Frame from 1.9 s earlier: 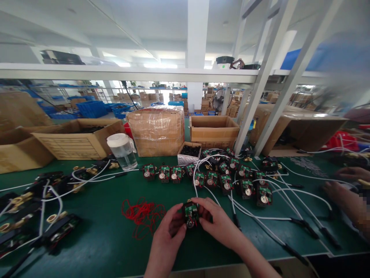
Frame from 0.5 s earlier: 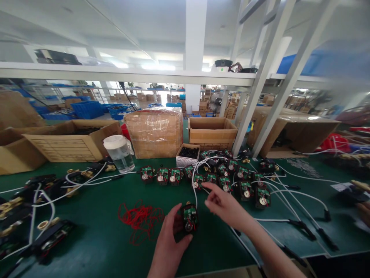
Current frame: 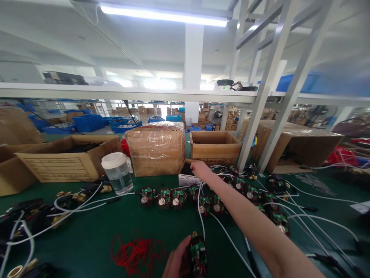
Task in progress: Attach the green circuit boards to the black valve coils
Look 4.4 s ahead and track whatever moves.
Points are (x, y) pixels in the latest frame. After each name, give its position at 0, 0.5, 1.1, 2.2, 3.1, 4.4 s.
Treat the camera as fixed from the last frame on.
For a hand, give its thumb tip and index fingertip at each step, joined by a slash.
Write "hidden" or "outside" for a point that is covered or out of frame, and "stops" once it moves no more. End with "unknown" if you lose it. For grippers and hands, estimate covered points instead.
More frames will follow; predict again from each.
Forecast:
right hand: (189, 172)/(190, 169) (189, 172)/(191, 168) (187, 168)/(190, 165) (218, 253)/(212, 244) (207, 266)/(204, 261) (207, 259)/(203, 268)

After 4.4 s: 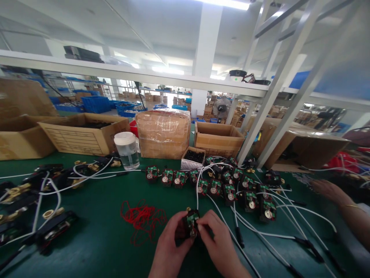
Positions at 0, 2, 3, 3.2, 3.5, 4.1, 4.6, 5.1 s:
black valve coil with green circuit board and white cable: (192, 222) (291, 222) (266, 184) (256, 182) (255, 199) hidden hidden hidden
black valve coil with green board and round metal cap: (202, 187) (202, 187) (202, 187) (202, 187) (202, 187) (202, 185) (213, 184) (223, 183)
black valve coil with green board and round metal cap: (215, 188) (215, 188) (215, 188) (215, 188) (215, 188) (216, 183) (229, 184) (238, 184)
left hand: (190, 239)/(188, 216) (273, 238)/(273, 213) (281, 198)/(281, 186) unknown
right hand: (200, 224)/(196, 231) (273, 158)/(263, 158) (262, 176)/(261, 174) (263, 186)/(261, 179) (230, 210)/(227, 199) (206, 187)/(203, 174) (218, 187)/(215, 173) (229, 187)/(223, 173)

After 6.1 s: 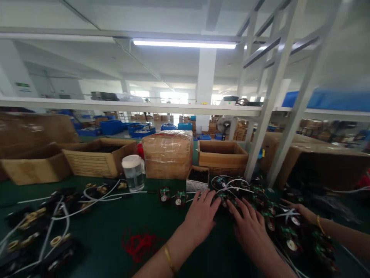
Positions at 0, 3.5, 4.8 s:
black valve coil with brass fitting and white cable: (58, 253) outside outside
left hand: (213, 220)/(221, 198) outside outside/(119, 256)

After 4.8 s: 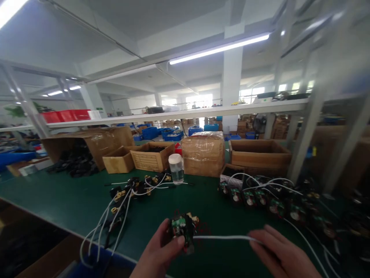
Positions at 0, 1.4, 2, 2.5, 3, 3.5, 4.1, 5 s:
black valve coil with brass fitting and white cable: (183, 230) (235, 229) (233, 224) stops
thin red wire: hidden hidden hidden (194, 222) (209, 218) (233, 231) (237, 231) (237, 242)
left hand: (181, 234)/(180, 220) (235, 239)/(234, 214) (187, 230)/(187, 232) (198, 225)/(202, 227) (209, 216)/(206, 221) (236, 228)/(231, 230) (219, 216)/(234, 228) (230, 212)/(252, 239)
right hand: (249, 248)/(244, 246) (256, 233)/(249, 219) (260, 238)/(256, 223) (260, 238)/(254, 225) (256, 236)/(249, 222) (237, 234)/(230, 226) (241, 233)/(239, 236) (244, 251)/(240, 248)

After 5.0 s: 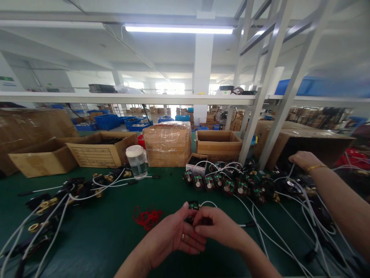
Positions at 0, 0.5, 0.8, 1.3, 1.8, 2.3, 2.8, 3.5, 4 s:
thin red wire: (193, 226) (194, 222) (195, 220) (203, 216) (198, 223) (198, 230) (196, 221) (193, 217) (192, 211)
left hand: (188, 200)/(206, 220) (189, 204)/(199, 221) (185, 205)/(204, 216) (180, 209)/(203, 220) (187, 216)/(203, 223) (194, 239)/(195, 228) (191, 224)/(196, 219) (186, 216)/(190, 218) (183, 207)/(186, 211)
right hand: (199, 232)/(196, 230) (198, 227)/(200, 230) (198, 221)/(200, 226) (207, 214)/(206, 218) (204, 227)/(200, 225) (206, 232)/(202, 234) (201, 219)/(198, 221) (200, 214)/(198, 214) (200, 209)/(198, 210)

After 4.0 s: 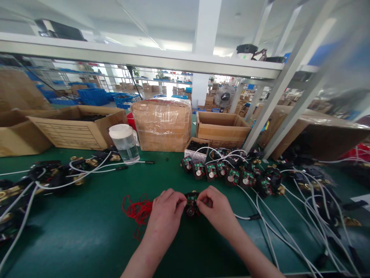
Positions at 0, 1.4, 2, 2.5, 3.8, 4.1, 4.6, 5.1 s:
thin red wire: (192, 205) (193, 196) (193, 194) (193, 193) (192, 194) (193, 195) hidden hidden
left hand: (182, 201)/(185, 205) (183, 196)/(187, 197) (185, 196)/(187, 198) (185, 196)/(187, 198) (184, 197)/(186, 195) (183, 201)/(186, 196) (184, 214)/(187, 198) (189, 218)/(191, 204)
right hand: (201, 202)/(199, 204) (201, 196)/(198, 198) (201, 196)/(198, 195) (200, 190)/(197, 194) (200, 196)/(196, 194) (201, 200)/(196, 194) (204, 214)/(196, 193) (202, 216)/(197, 194)

